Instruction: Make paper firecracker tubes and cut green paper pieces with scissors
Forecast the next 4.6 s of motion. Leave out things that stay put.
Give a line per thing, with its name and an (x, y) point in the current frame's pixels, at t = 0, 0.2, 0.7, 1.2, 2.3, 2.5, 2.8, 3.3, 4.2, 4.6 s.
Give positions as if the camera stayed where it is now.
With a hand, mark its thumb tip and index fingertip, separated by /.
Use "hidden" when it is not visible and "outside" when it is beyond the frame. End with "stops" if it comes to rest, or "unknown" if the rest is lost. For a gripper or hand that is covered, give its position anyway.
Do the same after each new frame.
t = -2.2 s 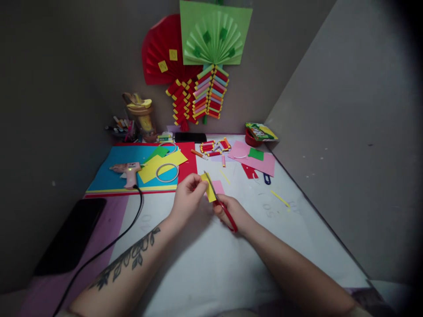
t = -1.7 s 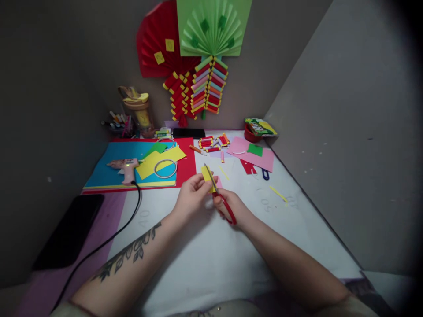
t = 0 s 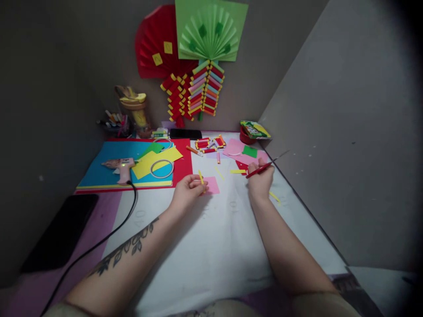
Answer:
red-handled scissors: (266, 166) (238, 173) (235, 174) (232, 175) (239, 170) (235, 170) (222, 176) (235, 170) (244, 163) (243, 162)
thin yellow paper strip: (201, 178) (207, 181) (212, 186) (209, 183) (219, 172) stops
left hand: (209, 184)/(202, 179) (213, 189)/(205, 179) (208, 186)/(204, 177) (201, 180)/(201, 173) (208, 200)/(210, 192) (208, 199)/(210, 191) (208, 199)/(211, 191) (209, 199)/(209, 191) (208, 189)/(207, 180) (207, 189)/(206, 179)
right hand: (248, 165)/(256, 165) (223, 178)/(231, 175) (218, 182)/(227, 178) (217, 185)/(223, 180) (228, 174)/(234, 174) (223, 178)/(228, 177) (216, 184)/(219, 182) (223, 176)/(228, 175) (236, 162)/(240, 162) (235, 161)/(240, 162)

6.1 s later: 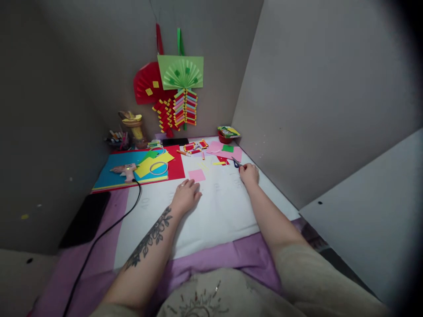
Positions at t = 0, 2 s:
left hand: (200, 192)/(200, 185) (146, 136)/(132, 135)

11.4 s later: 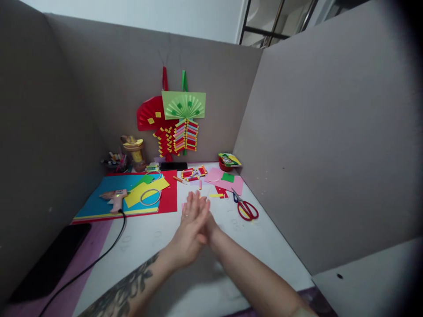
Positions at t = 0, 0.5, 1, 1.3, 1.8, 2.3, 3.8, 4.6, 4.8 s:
thin white tape roll: (150, 197) (150, 197) (150, 197) (150, 197) (161, 197) (171, 202) (189, 209) (179, 207) (178, 208)
left hand: (210, 231)/(209, 204) (183, 213)/(186, 212) (187, 221)/(190, 217) (179, 215)/(182, 213) (160, 202)/(160, 205) (171, 207)/(173, 208) (185, 222)/(194, 216) (178, 216)/(182, 212) (178, 216)/(182, 211)
right hand: (204, 197)/(185, 192) (205, 205)/(202, 205) (204, 206)/(200, 205) (196, 219)/(190, 215) (193, 223)/(187, 216) (193, 222)/(188, 217) (199, 210)/(195, 208) (198, 211)/(197, 214) (198, 210)/(198, 213)

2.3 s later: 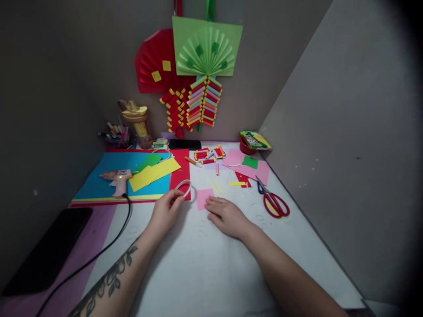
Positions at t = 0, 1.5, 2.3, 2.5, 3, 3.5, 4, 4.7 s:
thin white tape roll: (182, 189) (206, 202) (191, 196) (191, 196) (177, 182) (158, 183) stops
short white tape strip: hidden hidden hidden hidden (222, 196) (213, 201) (208, 209) (207, 211)
left hand: (182, 196)/(184, 197) (202, 220)/(214, 212) (192, 209)/(197, 204) (192, 208)/(196, 203) (175, 194)/(175, 189) (202, 208)/(206, 194) (200, 206)/(204, 205) (200, 209)/(207, 210)
right hand: (210, 215)/(202, 207) (220, 204)/(216, 202) (219, 207)/(218, 210) (219, 205)/(219, 209) (230, 195)/(231, 200) (220, 200)/(226, 202) (215, 206)/(220, 194) (213, 208)/(219, 201)

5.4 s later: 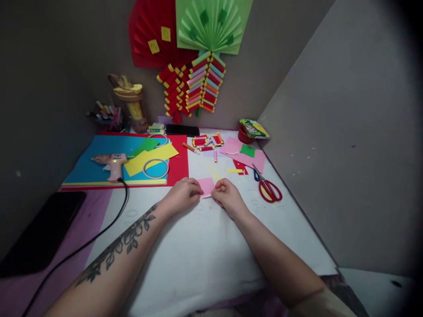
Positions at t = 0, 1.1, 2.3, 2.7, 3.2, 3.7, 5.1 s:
small pink paper square: (206, 187) (206, 187) (206, 187) (207, 184) (206, 185) (206, 185) (210, 196)
short white tape strip: (206, 196) (208, 196) (208, 195) (209, 194) (209, 194) (210, 193) (202, 205)
left hand: (198, 196)/(205, 195) (196, 196)/(204, 195) (196, 196)/(204, 194) (195, 196)/(202, 193) (199, 201)/(206, 197) (194, 203)/(205, 198) (196, 194)/(197, 180)
right hand: (212, 192)/(217, 188) (217, 192)/(216, 189) (221, 192)/(217, 188) (219, 200)/(210, 197) (214, 203)/(203, 198) (226, 194)/(217, 189) (212, 189)/(212, 182)

